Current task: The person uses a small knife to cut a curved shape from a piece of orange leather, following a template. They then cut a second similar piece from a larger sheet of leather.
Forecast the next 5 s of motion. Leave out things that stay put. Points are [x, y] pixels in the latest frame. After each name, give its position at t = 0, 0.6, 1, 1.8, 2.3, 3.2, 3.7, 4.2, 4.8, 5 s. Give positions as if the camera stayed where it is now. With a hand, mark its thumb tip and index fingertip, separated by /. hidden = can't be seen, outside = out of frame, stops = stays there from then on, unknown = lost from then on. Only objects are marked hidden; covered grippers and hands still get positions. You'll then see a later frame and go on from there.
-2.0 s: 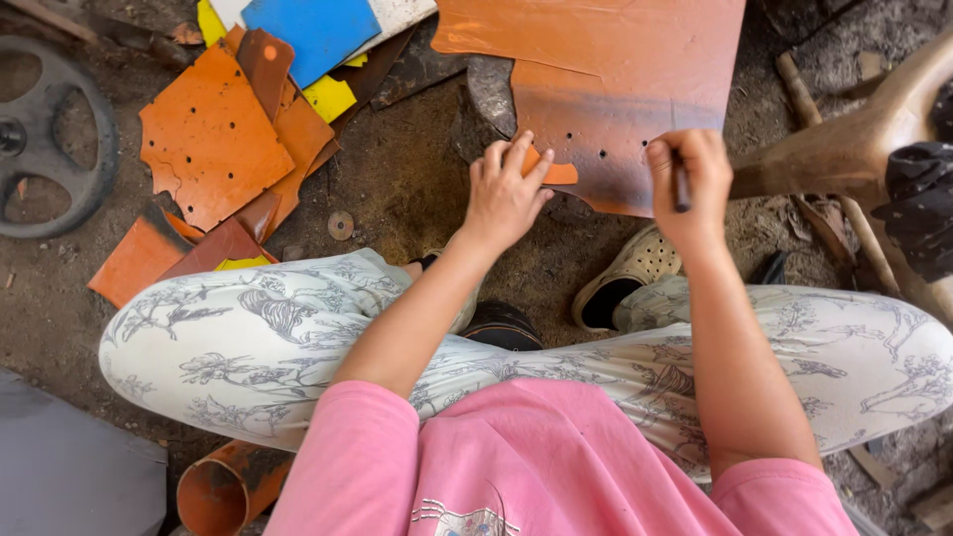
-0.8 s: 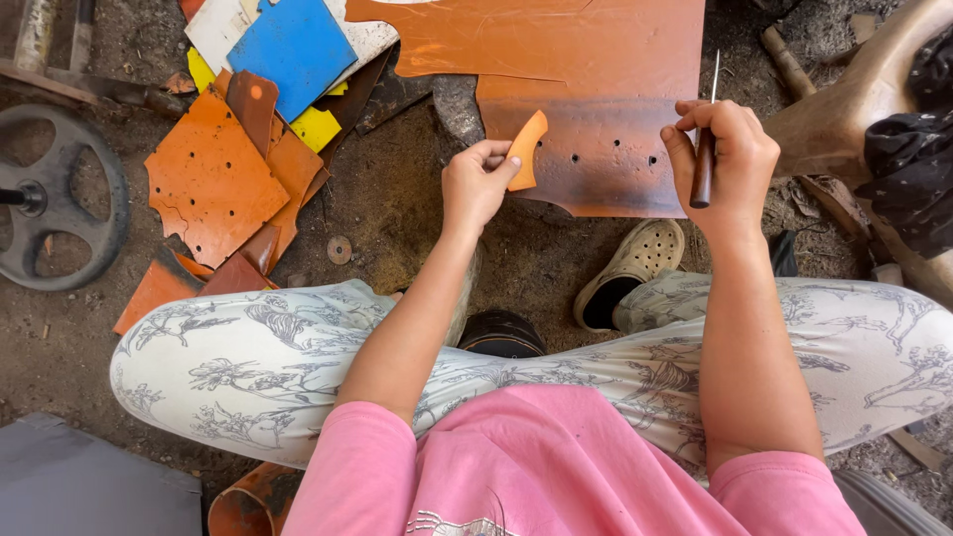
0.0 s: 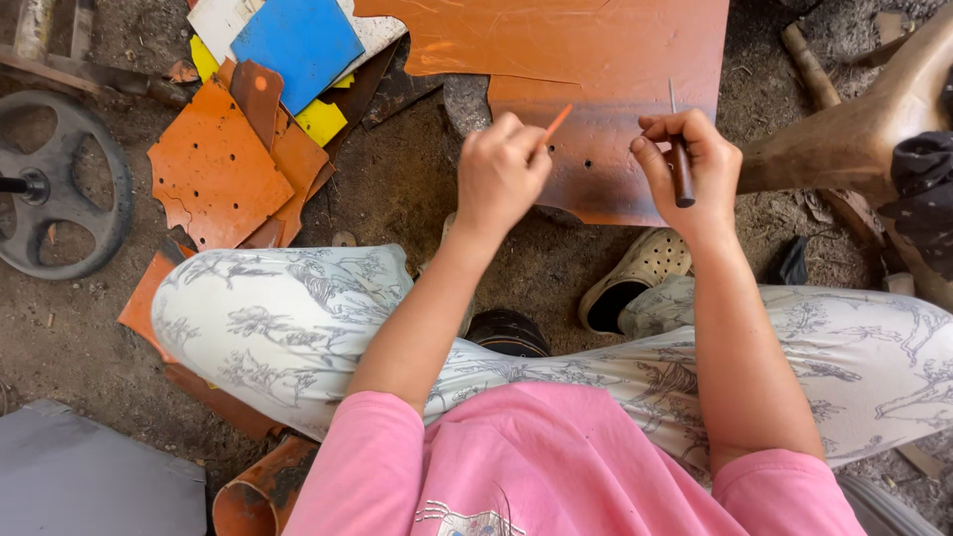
small curved orange template: [554, 127] [583, 168] [581, 161] [579, 153] [565, 158] stops
small wooden-handled knife: [681, 161] [687, 158] [643, 177] [621, 170] [613, 172] stops
left hand: [544, 150]/[542, 141] [562, 152]/[566, 143] [576, 130]/[583, 139] [559, 193]/[554, 172] [544, 196]/[538, 173] [540, 198]/[536, 174] [520, 173]/[526, 152] [542, 208]/[534, 174] stops
right hand: [641, 141]/[657, 135] [645, 136]/[661, 133] [599, 167]/[623, 158] [591, 163]/[611, 151] [586, 160]/[604, 154] [579, 166]/[595, 158] stops

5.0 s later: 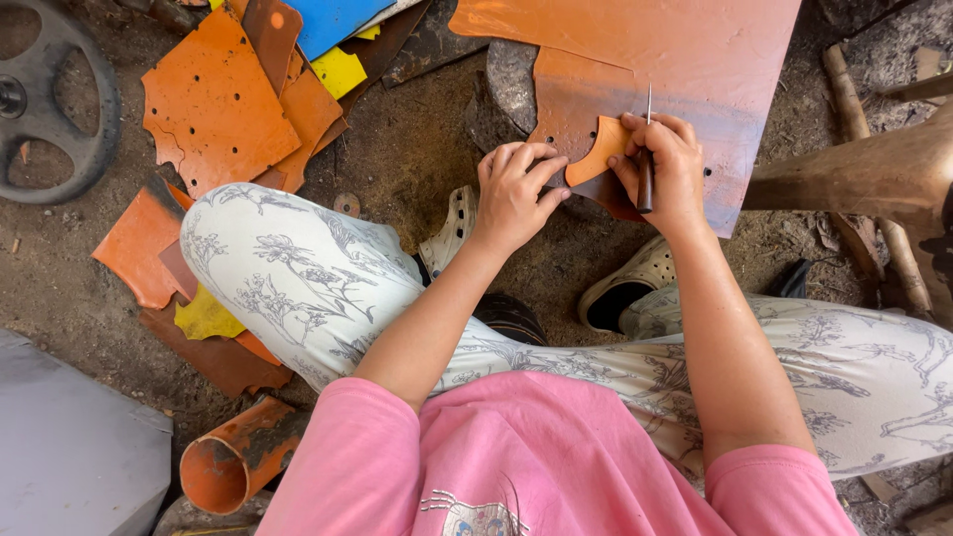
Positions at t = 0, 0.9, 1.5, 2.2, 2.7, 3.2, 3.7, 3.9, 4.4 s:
small curved orange template: [603, 150] [605, 149] [606, 150] [607, 149] [604, 151] [613, 132] [619, 138] stops
small wooden-handled knife: [646, 168] [651, 164] [716, 152] [653, 163] [648, 166] [657, 164] [696, 90] [686, 91] [672, 89]
left hand: [567, 198]/[563, 165] [571, 194]/[569, 165] [565, 181]/[556, 149] [576, 199]/[572, 167] [581, 168]/[590, 129] [596, 173]/[603, 159] [596, 173]/[600, 157] [593, 173]/[601, 159] [586, 172]/[597, 157]
right hand: [616, 159]/[636, 152] [619, 157]/[640, 148] [676, 126]/[698, 117] [617, 159]/[640, 143] [615, 160]/[635, 147] [636, 153]/[643, 138] [658, 64]/[643, 105] [647, 69]/[633, 107] [632, 67]/[624, 101]

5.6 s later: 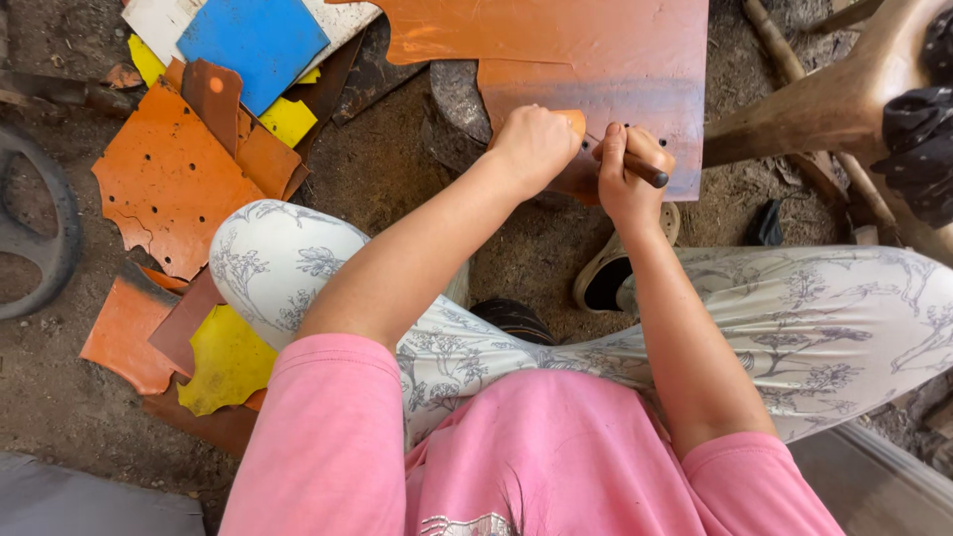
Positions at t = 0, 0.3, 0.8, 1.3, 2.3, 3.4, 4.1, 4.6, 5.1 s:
small curved orange template: [570, 127] [575, 135] hidden hidden [580, 139] stops
small wooden-handled knife: [634, 164] [585, 239] [610, 229] [589, 204] [625, 75] [612, 80] [585, 46] [640, 98] [630, 108]
left hand: [549, 147]/[549, 150] [548, 147]/[548, 149] [566, 146]/[568, 149] [554, 157]/[560, 142] [609, 182]/[604, 163] [591, 192]/[587, 178] [590, 186]/[590, 166] [599, 184]/[591, 171] [602, 189]/[592, 175]
right hand: [613, 127]/[601, 150] [569, 183]/[565, 202] [575, 190]/[588, 207] [559, 166]/[571, 186] [575, 95]/[596, 104] [566, 112]/[588, 113] [555, 75]/[581, 72] [573, 96]/[598, 107] [570, 95]/[597, 105]

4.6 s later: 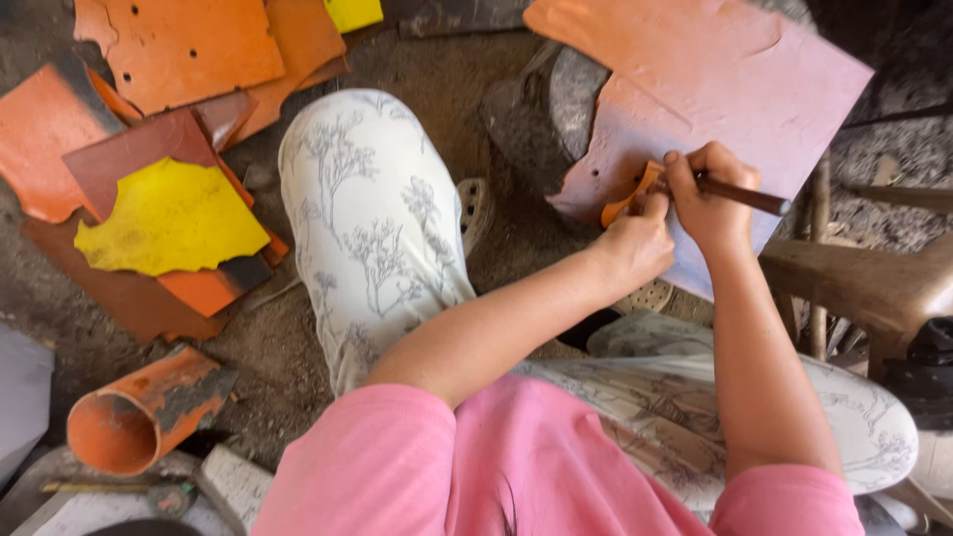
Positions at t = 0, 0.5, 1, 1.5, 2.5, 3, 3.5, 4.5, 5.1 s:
small curved orange template: [637, 192] [635, 195] [637, 195] [648, 189] [647, 181] [625, 175] [525, 135] [294, 10] [127, 185]
small wooden-handled knife: [727, 191] [713, 194] [707, 187] [758, 162] [745, 191] [790, 231] [733, 253] [870, 128] outside
large orange sheet with dark stripe and holes: [706, 116] [706, 116] [706, 116] [706, 116] [706, 116] [706, 116] [683, 129] outside [154, 54]
left hand: [638, 243]/[636, 226] [637, 247]/[634, 229] [639, 246]/[636, 228] [641, 249]/[640, 229] [633, 236]/[632, 217] [611, 201]/[604, 156] [547, 156]/[535, 144] [296, 93]/[277, 68] [155, 215]/[142, 209]
right hand: [667, 153]/[683, 176] [665, 150]/[684, 174] [660, 153]/[681, 171] [695, 137]/[701, 160] [690, 163]/[701, 184] [801, 163]/[777, 168] [753, 227]/[729, 243] [812, 54]/[757, 86] outside

